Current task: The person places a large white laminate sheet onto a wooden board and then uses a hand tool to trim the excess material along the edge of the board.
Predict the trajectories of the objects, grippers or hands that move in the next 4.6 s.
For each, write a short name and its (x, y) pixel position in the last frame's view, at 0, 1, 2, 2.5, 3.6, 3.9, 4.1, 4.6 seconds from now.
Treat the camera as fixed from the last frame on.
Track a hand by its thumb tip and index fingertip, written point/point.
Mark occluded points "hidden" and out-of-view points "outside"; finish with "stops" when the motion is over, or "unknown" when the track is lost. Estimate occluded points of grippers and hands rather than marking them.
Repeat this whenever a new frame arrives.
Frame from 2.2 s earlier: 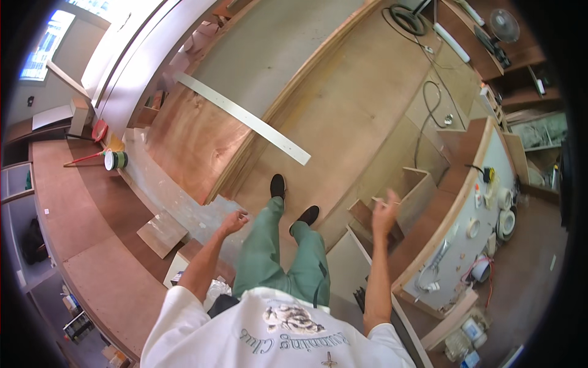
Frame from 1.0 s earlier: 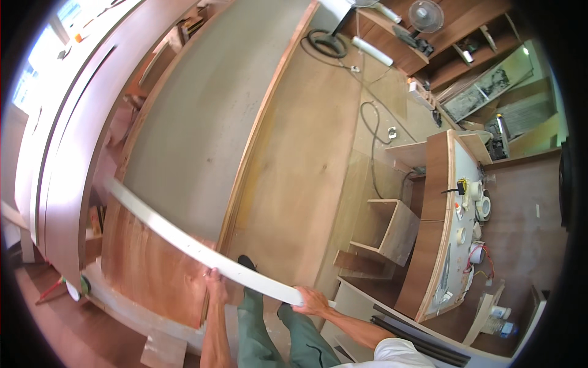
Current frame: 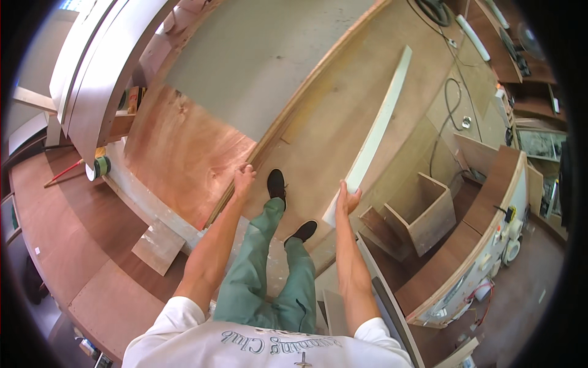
narrow white laminate strip: (378, 133) (369, 91) stops
large white laminate sheet: (257, 55) (261, 20) outside hidden hidden hidden hidden hidden
left hand: (251, 165)/(249, 163) (250, 180)/(248, 177) (239, 156)/(248, 143) (107, 187)/(87, 163) unknown
right hand: (342, 182)/(356, 188) (264, 137)/(271, 144) (295, 159)/(290, 162) (388, 85)/(401, 76) (419, 12)/outside outside outside unknown

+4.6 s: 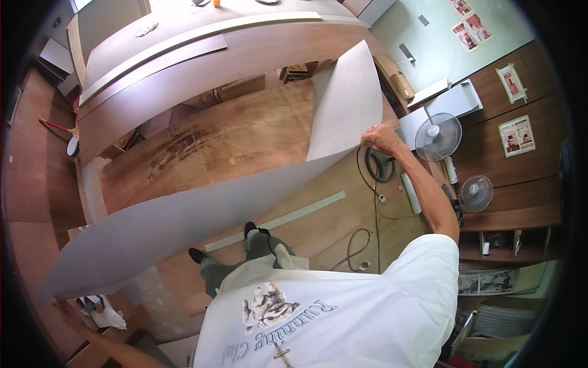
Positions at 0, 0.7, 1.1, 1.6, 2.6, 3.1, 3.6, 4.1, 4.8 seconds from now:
large white laminate sheet: (239, 204) (204, 209) (147, 211) (126, 207) (203, 170) (253, 129) (255, 121) (238, 121) (249, 114)
left hand: (58, 303)/(56, 295) (66, 271)/(67, 265) (73, 266)/(73, 267) (78, 251)/(79, 253) (197, 158)/(194, 148) (172, 160)/(168, 156) (167, 154)/(167, 151) (167, 143)/(166, 140) (172, 139)/(172, 136)
right hand: (364, 143)/(365, 141) (361, 141)/(362, 136) (294, 136)/(297, 131) (243, 136)/(247, 129) (218, 137)/(220, 130) (312, 132)/(314, 141) (289, 138)/(288, 143) (262, 88)/(263, 78) (251, 75)/(258, 72)

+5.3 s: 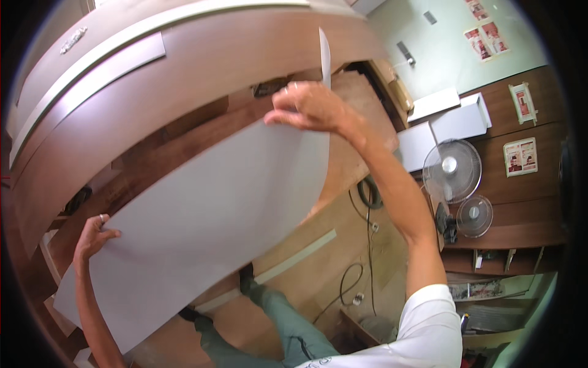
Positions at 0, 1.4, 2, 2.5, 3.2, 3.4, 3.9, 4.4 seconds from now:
large white laminate sheet: (216, 207) (226, 196) (231, 200) (194, 214) (164, 245) (142, 253) (131, 270) (127, 260)
left hand: (117, 236)/(108, 230) (139, 198)/(130, 189) (133, 192)/(124, 186) (161, 168)/(150, 155) (149, 334)/(149, 337) (130, 329)/(133, 331) (122, 335)/(125, 337) (119, 329)/(122, 331)
right hand: (269, 124)/(286, 113) (277, 109)/(281, 97) (302, 202)/(306, 206) (317, 205)/(317, 206) (245, 261)/(247, 263) (243, 256)/(246, 258) (239, 256)/(242, 262) (236, 256)/(237, 259)

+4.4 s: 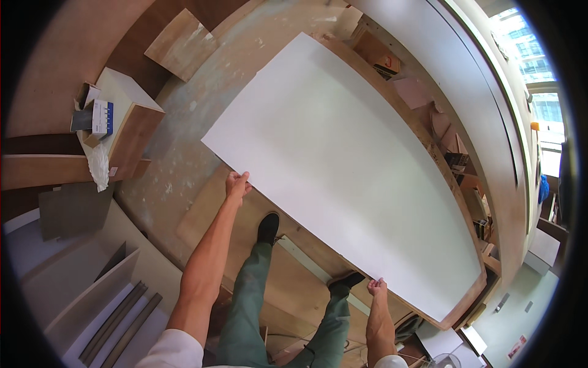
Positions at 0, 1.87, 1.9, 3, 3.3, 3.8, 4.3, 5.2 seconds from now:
large white laminate sheet: (354, 175) (407, 212) stops
left hand: (246, 172)/(241, 175) (350, 336)/(351, 326) (349, 336)/(350, 327) (454, 325)/(455, 319) (443, 341)/(441, 335) (466, 331)/(464, 325) (470, 296)/(470, 292) (478, 283)/(482, 279)
right hand: (381, 277)/(378, 278) outside/(345, 364) outside/(347, 364) (417, 344)/(415, 343) (447, 333)/(446, 332) (479, 316)/(478, 314) (459, 314)/(458, 313) (467, 289)/(462, 286)

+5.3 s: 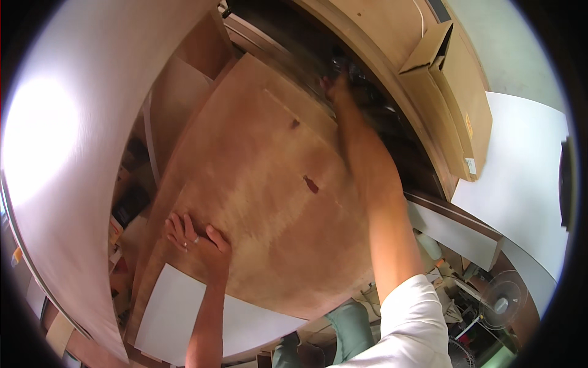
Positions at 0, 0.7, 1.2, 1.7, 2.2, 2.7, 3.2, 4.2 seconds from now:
metal file with pale handle: hidden hidden hidden (308, 117) outside outside outside outside
left hand: (210, 225)/(189, 213) (207, 228)/(186, 214) (210, 225)/(188, 212) (216, 213)/(196, 204) outside outside outside outside
right hand: (350, 59)/(340, 71) (308, 66)/(330, 51) (319, 76)/(309, 65) (318, 113)/(309, 109) outside outside outside outside

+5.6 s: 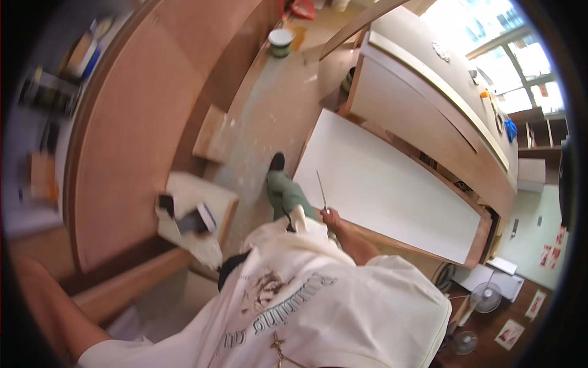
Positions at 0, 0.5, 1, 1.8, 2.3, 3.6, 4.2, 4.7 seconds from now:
large white laminate sheet: (386, 193) (386, 193) (386, 193) (331, 176) (326, 174) (323, 170) (338, 183) (343, 187)
metal file with pale handle: (324, 201) (320, 207) (268, 215) (265, 209) (265, 217) (271, 220) (265, 215) (264, 213)
right hand: (321, 210)/(321, 211) (309, 211)/(308, 213) (266, 203)/(266, 205) (271, 200)/(269, 203) (268, 207)/(268, 208) (268, 209)/(267, 210) (270, 204)/(269, 208) (271, 203)/(268, 206)

